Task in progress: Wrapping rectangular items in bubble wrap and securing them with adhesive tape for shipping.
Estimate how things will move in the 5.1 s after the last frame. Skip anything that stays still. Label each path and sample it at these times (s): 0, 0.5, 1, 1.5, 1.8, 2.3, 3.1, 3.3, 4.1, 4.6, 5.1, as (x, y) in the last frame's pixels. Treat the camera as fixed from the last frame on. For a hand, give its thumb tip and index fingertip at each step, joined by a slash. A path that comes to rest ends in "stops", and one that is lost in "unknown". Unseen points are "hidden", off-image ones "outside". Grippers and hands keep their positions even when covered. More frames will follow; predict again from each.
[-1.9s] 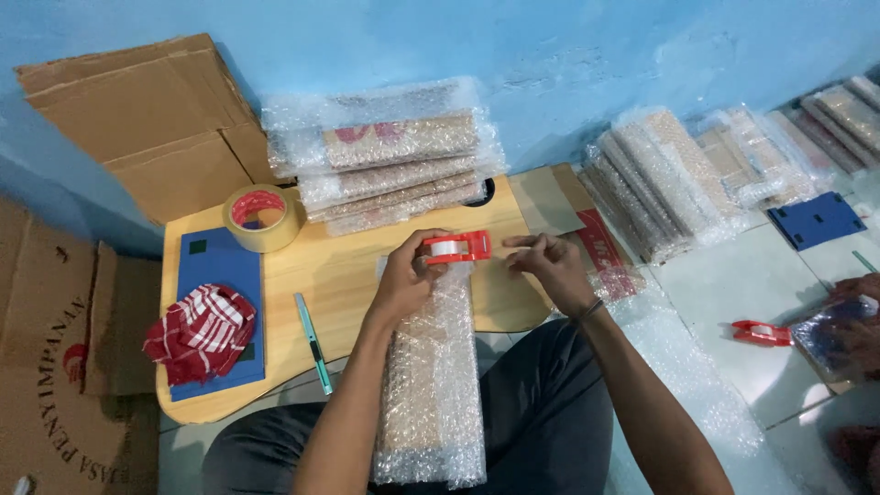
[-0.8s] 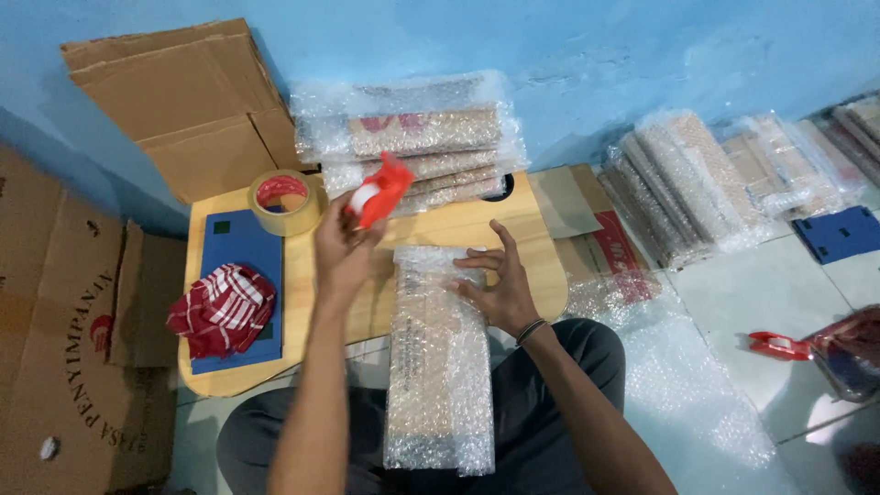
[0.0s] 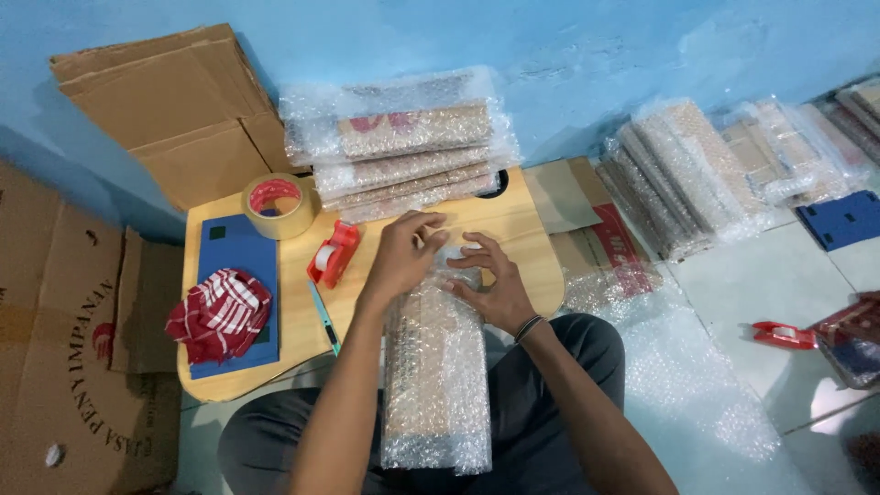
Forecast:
bubble-wrapped flat cardboard package: (437, 360) (439, 361) (442, 356) (440, 357) (439, 356) (435, 356) (434, 358) (434, 359) (432, 357) (431, 361) (417, 350)
left hand: (442, 240)/(443, 224) (453, 236)/(455, 241) (431, 237)/(431, 252) (438, 262)/(432, 274) (437, 262)/(433, 271) (437, 268)/(429, 269) (434, 271)/(439, 266) (420, 293)/(436, 287) (412, 307)/(434, 289) (433, 296)/(436, 279) (379, 329)/(375, 319)
right hand: (448, 288)/(464, 238) (447, 288)/(462, 237) (452, 286)/(470, 234) (450, 290)/(457, 256) (447, 284)/(446, 273) (445, 280)/(443, 274) (445, 297)/(446, 293) (443, 298)/(445, 294) (437, 300)/(458, 253) (440, 302)/(457, 244) (445, 294)/(476, 241)

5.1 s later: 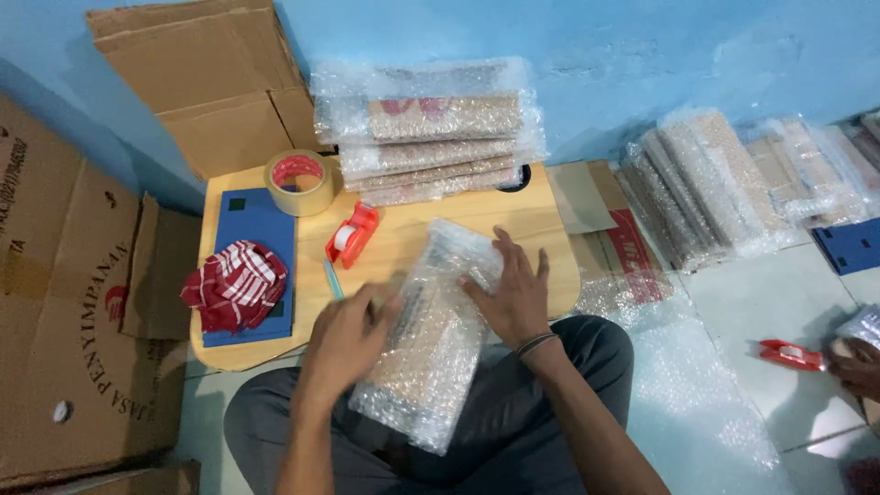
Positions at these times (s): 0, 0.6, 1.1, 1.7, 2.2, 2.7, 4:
bubble-wrapped flat cardboard package: (432, 336) (442, 315) (457, 295) (448, 308) (455, 319) (473, 351) (469, 307)
left hand: (397, 311)/(392, 300) (417, 406)/(404, 383) (399, 345)/(382, 329) (373, 324)/(370, 310) (380, 282)/(386, 266) (421, 271)/(420, 259) (445, 231)/(440, 222)
right hand: (462, 282)/(498, 231) (498, 294)/(537, 234) (546, 332)/(587, 279) (562, 347)/(562, 319) (541, 404)/(527, 381) (531, 278)/(507, 269) (491, 228)/(488, 231)

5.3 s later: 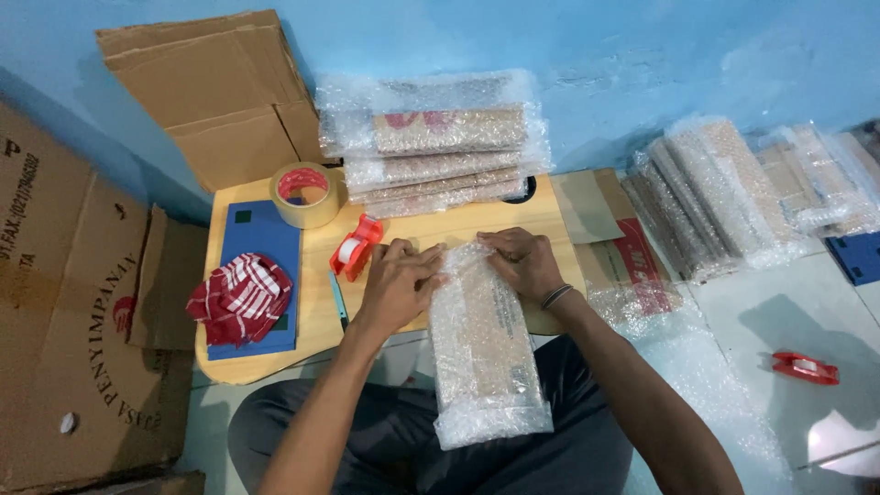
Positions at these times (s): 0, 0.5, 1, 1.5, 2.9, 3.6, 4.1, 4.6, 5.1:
red tape dispenser: (356, 246) (356, 246) (356, 246) (356, 246) (439, 219) (479, 230) (477, 238) (483, 238) (486, 239)
left hand: (445, 278)/(448, 263) (440, 276)/(444, 264) (439, 273)/(449, 259) (435, 291)/(442, 256) (440, 244)/(425, 207) (476, 249)/(468, 219) (462, 261)/(476, 228) (457, 261)/(476, 227) (470, 252)/(477, 228)
right hand: (490, 254)/(484, 243) (474, 279)/(469, 257) (467, 277)/(462, 254) (475, 288)/(450, 270) (470, 283)/(460, 258) (485, 273)/(486, 260) (503, 239)/(505, 230) (520, 233)/(520, 238) (533, 233)/(536, 243)

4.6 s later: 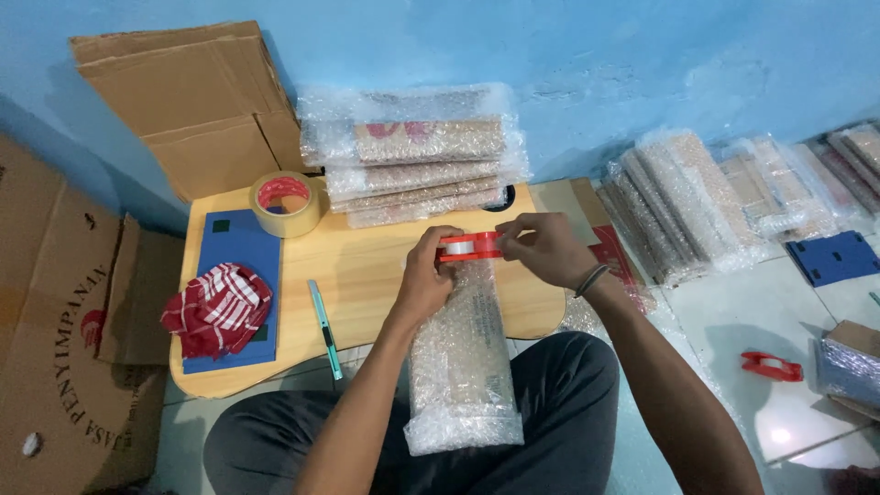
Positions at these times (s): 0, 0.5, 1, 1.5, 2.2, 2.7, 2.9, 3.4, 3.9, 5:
red tape dispenser: (469, 247) (471, 248) (473, 250) (475, 250) (476, 251) (474, 250) (462, 245) (448, 224) (342, 227) (341, 249)
left hand: (444, 270)/(462, 237) (456, 262)/(463, 238) (466, 260)/(463, 238) (467, 262)/(464, 238) (463, 261)/(465, 238) (460, 264)/(463, 238) (456, 259)/(455, 232) (449, 246)/(431, 217) (356, 249)/(326, 225) (471, 240)/(473, 240)
right hand: (505, 242)/(505, 247) (517, 242)/(521, 251) (509, 244)/(517, 252) (513, 247)/(522, 257) (508, 249)/(522, 258) (523, 238)/(525, 250) (535, 228)/(531, 237) (458, 287)/(482, 235) (461, 285)/(486, 241) (464, 285)/(481, 243)

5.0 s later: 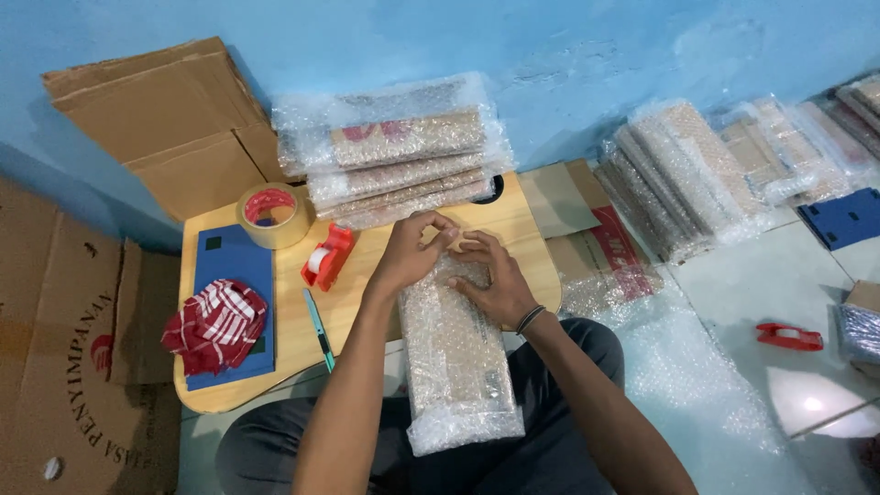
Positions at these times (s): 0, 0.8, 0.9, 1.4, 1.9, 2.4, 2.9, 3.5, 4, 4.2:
left hand: (453, 237)/(455, 237) (442, 259)/(440, 266) (441, 260)/(440, 265) (434, 267)/(437, 264) (431, 265)/(427, 257) (434, 267)/(430, 260) (435, 267)/(427, 261) (438, 268)/(431, 263) (439, 284)/(431, 274) (442, 270)/(430, 268)
right hand: (451, 283)/(465, 239) (455, 278)/(452, 269) (453, 279)/(452, 272) (450, 284)/(453, 279) (448, 289)/(449, 286) (443, 293)/(444, 269) (441, 298)/(445, 288) (453, 274)/(454, 276) (463, 273)/(466, 269) (468, 271)/(469, 263)

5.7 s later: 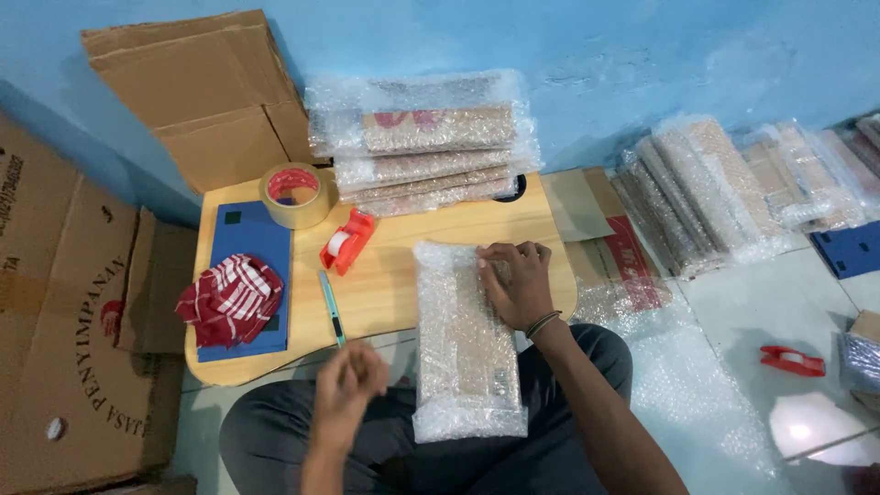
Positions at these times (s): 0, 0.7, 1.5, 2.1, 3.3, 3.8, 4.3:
bubble-wrapped flat cardboard package: (466, 341) (458, 334) (420, 311) (391, 150) (415, 91) (426, 98) (426, 98)
left hand: (356, 362)/(374, 362) (432, 427)/(434, 400) (363, 393)/(334, 341) (299, 219)/(265, 178) (387, 135)/(334, 91) (387, 151)/(323, 83) (472, 259)/(460, 242)
right hand: (483, 267)/(483, 255) (495, 262)/(499, 244) (532, 289)/(530, 272) (508, 305)/(534, 267) (490, 317)/(516, 288) (491, 316)/(515, 287) (526, 325)/(529, 320)

